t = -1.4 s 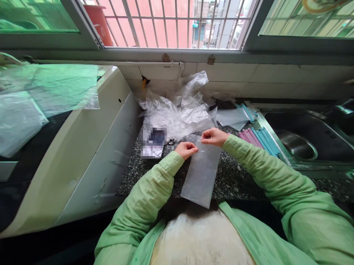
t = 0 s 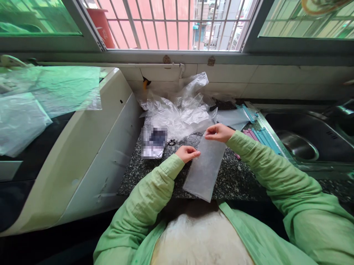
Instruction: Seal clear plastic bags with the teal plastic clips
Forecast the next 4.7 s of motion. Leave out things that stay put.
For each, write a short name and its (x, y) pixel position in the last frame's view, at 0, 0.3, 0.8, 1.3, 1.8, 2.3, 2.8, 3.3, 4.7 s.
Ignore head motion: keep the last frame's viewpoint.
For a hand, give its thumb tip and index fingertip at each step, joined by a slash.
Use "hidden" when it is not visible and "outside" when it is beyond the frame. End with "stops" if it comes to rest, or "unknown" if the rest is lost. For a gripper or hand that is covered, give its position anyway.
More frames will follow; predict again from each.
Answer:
clear plastic bag: (205, 167) (205, 161) (205, 159) (208, 154) (208, 152) (213, 149) (214, 148) (209, 153) (204, 162)
left hand: (204, 154)/(198, 157) (203, 157)/(197, 160) (202, 154)/(197, 158) (203, 158)/(196, 163) (204, 157)/(198, 163) (203, 160)/(196, 166) (203, 162)/(196, 167) (204, 154)/(198, 160) (202, 154)/(194, 157)
right hand: (204, 139)/(207, 139) (206, 135)/(209, 136) (205, 133)/(210, 133) (209, 129)/(214, 130) (210, 129)/(215, 129) (217, 125)/(221, 126) (218, 124)/(220, 125) (212, 129)/(216, 129) (203, 135)/(208, 135)

